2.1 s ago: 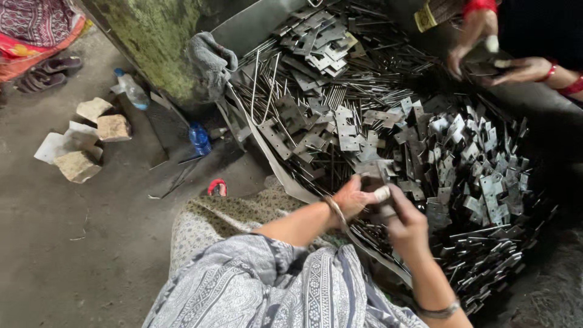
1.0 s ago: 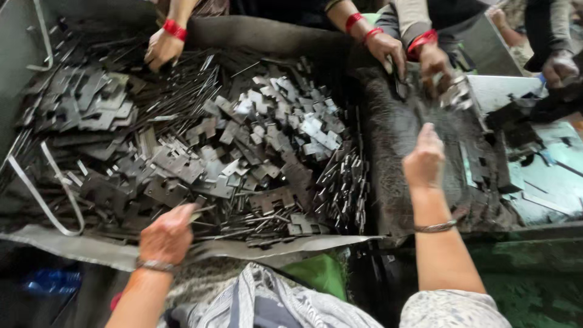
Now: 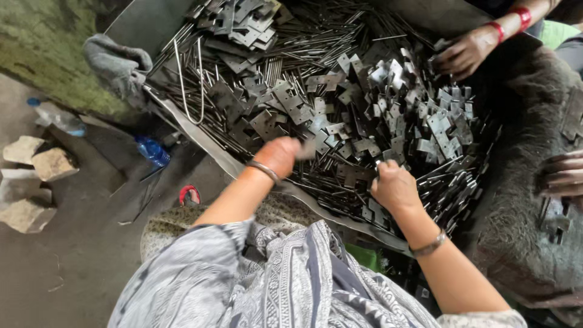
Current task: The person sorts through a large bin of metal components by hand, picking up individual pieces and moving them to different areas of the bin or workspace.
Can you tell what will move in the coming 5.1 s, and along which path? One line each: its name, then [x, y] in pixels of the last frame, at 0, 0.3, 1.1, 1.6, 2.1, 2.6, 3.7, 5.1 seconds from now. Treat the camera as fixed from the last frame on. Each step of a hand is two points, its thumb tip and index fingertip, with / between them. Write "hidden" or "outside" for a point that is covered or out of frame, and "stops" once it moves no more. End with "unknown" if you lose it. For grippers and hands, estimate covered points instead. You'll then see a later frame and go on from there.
steel hinge leaf: [305, 149] [286, 163] [324, 168] [542, 168] [553, 201] [553, 201] hidden hidden
steel hinge leaf: [383, 168] [381, 184] [332, 171] [540, 175] [553, 201] [553, 201] hidden hidden
steel hinge leaf: hidden hidden hidden hidden [308, 130] [283, 123] [281, 151] hidden
left hand: [287, 153]/[294, 150] [293, 172]/[292, 169] [339, 158]/[343, 169] [273, 138]/[260, 106] [314, 142]/[312, 126] [281, 136]/[286, 124] [298, 146]/[302, 135] [280, 153]/[272, 127]
right hand: [377, 179]/[382, 166] [401, 183]/[399, 170] [337, 194]/[332, 163] [548, 192]/[561, 182] [436, 166]/[448, 156] [366, 159]/[362, 149] [407, 150]/[404, 143] [518, 185]/[532, 181]

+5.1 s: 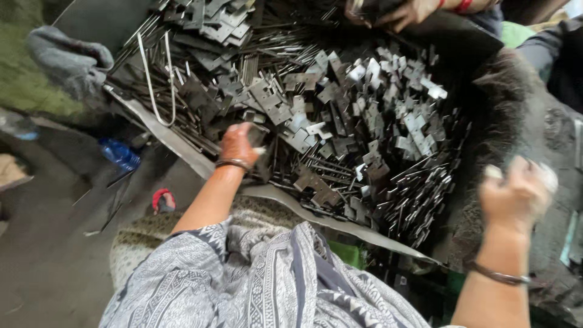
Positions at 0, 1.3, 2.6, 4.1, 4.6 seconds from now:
steel hinge leaf: hidden [268, 146] [564, 188] hidden hidden
steel hinge leaf: hidden [358, 150] [564, 188] hidden hidden
steel hinge leaf: hidden hidden hidden [274, 149] [276, 115]
steel hinge leaf: hidden hidden hidden [425, 148] [357, 183]
left hand: [262, 151]/[253, 125] [281, 134]/[286, 128] [249, 104]/[244, 97] [277, 154]/[278, 155] [286, 125]/[288, 121]
right hand: [491, 175]/[504, 170] [360, 162]/[362, 143] [539, 183]/[564, 173] [428, 149]/[430, 135] [376, 184]/[374, 171]

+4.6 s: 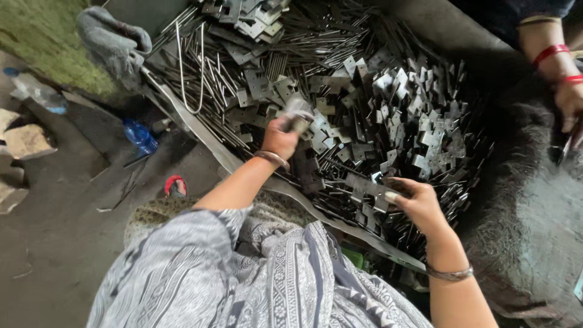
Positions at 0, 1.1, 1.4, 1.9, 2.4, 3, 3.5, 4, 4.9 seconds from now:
steel hinge leaf: [296, 114] outside [545, 202] [551, 216] [551, 216] hidden hidden hidden hidden
steel hinge leaf: [369, 190] outside [545, 202] [551, 216] [551, 216] hidden hidden hidden hidden
steel hinge leaf: hidden hidden hidden [313, 140] [320, 161] [313, 162] [353, 165] [525, 180] [532, 206]
steel hinge leaf: hidden hidden hidden hidden [428, 173] [376, 158] [353, 165] [525, 180] [532, 206]
left hand: [302, 125]/[305, 121] [312, 194]/[307, 181] [327, 185]/[324, 175] [307, 138]/[311, 132] [329, 167]/[326, 163] [316, 149]/[326, 139] [323, 161]/[315, 150] [244, 141]/[242, 136] [293, 151]/[293, 144]
right hand: [386, 193]/[384, 179] [558, 210]/[578, 199] [532, 211]/[553, 208] [410, 170]/[418, 150] [425, 176]/[431, 163] [374, 162]/[395, 136] [372, 177]/[368, 156] [516, 204]/[537, 185] [385, 191]/[400, 173]

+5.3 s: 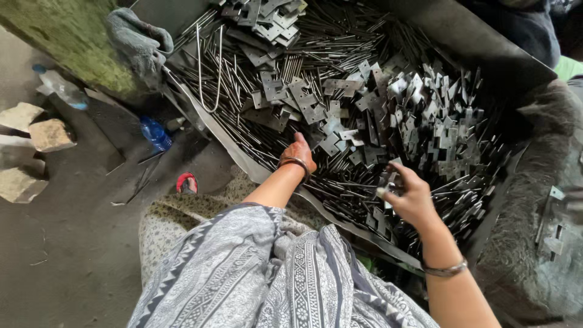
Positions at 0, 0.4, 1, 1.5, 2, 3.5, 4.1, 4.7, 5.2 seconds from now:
steel hinge leaf: [299, 138] [295, 152] [322, 154] [437, 182] [566, 219] hidden hidden hidden hidden
steel hinge leaf: [392, 182] [401, 168] [327, 159] [437, 182] [566, 219] hidden hidden hidden hidden
steel hinge leaf: hidden hidden hidden hidden hidden [255, 148] [294, 136] [324, 178] [551, 190]
steel hinge leaf: hidden hidden hidden hidden hidden [377, 164] [414, 196] [338, 191] [551, 190]
left hand: [307, 161]/[299, 140] [309, 145]/[314, 144] [333, 150]/[347, 163] [281, 135]/[278, 121] [311, 156]/[307, 155] [248, 148]/[249, 147] [276, 141]/[282, 134] [322, 161]/[335, 163] [319, 161]/[325, 135]
right hand: [381, 191]/[392, 162] [418, 160]/[414, 150] [338, 194]/[323, 159] [446, 202]/[449, 180] [528, 220]/[554, 216] [397, 176]/[394, 154] [431, 199]/[428, 191] [340, 206]/[341, 182] [539, 216]/[552, 200]

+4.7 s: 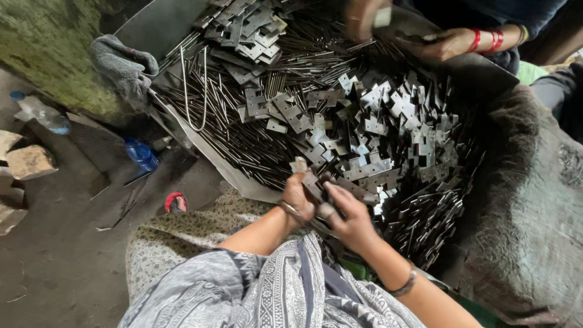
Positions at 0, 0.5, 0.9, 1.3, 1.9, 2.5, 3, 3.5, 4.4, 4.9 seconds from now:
steel hinge leaf: [308, 180] [523, 180] [545, 218] [534, 227] [534, 227] [534, 227] [534, 227] [534, 227] hidden hidden
steel hinge leaf: [321, 191] [523, 180] [545, 218] [534, 227] [534, 227] [534, 227] [534, 227] [534, 227] hidden hidden
steel hinge leaf: hidden [293, 110] [285, 106] [281, 114] [271, 149] [253, 122] [292, 156] [285, 166] [464, 192] [549, 222]
steel hinge leaf: hidden hidden hidden hidden [315, 130] [327, 180] [400, 179] [368, 173] [464, 192] [549, 222]
left hand: [310, 166]/[323, 167] [308, 167]/[312, 141] [304, 148]/[303, 123] [291, 141]/[293, 135] [266, 153]/[262, 141] [269, 130]/[273, 120] [301, 158]/[303, 157] [294, 152]/[296, 146] [263, 146]/[248, 126] [246, 151]/[244, 133]
right hand: [330, 209]/[329, 186] [519, 207]/[530, 191] [530, 230]/[550, 225] [442, 192]/[448, 171] [322, 151]/[319, 139] [364, 194]/[347, 180] [415, 202]/[407, 182] [376, 193]/[378, 172] [468, 215]/[471, 193] [527, 228]/[546, 221]

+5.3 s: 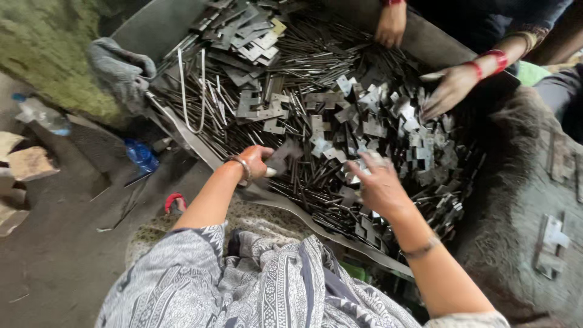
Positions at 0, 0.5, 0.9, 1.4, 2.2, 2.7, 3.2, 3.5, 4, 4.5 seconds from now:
steel hinge leaf: [284, 157] [290, 127] [305, 146] [308, 175] [502, 205] [532, 218] [543, 253] hidden hidden hidden
steel hinge leaf: hidden [358, 199] [381, 204] [357, 172] [502, 205] [532, 218] [543, 253] hidden hidden hidden
steel hinge leaf: hidden hidden hidden hidden [271, 122] [287, 171] [258, 124] [279, 147] [298, 153] [246, 155]
left hand: [273, 171]/[275, 156] [288, 135]/[298, 124] [302, 142]/[302, 140] [315, 167]/[321, 155] [280, 149]/[283, 139] [280, 179]/[278, 163] [272, 135]/[280, 114] [284, 147]/[287, 147] [294, 151]/[294, 145] [244, 136]/[251, 138]
right hand: [363, 194]/[354, 162] [377, 189]/[371, 177] [398, 215]/[397, 197] [363, 195]/[366, 174] [503, 217]/[515, 206] [518, 217]/[529, 209] [349, 165]/[366, 152] [353, 187]/[358, 173] [341, 182]/[343, 161] [328, 163]/[327, 156]

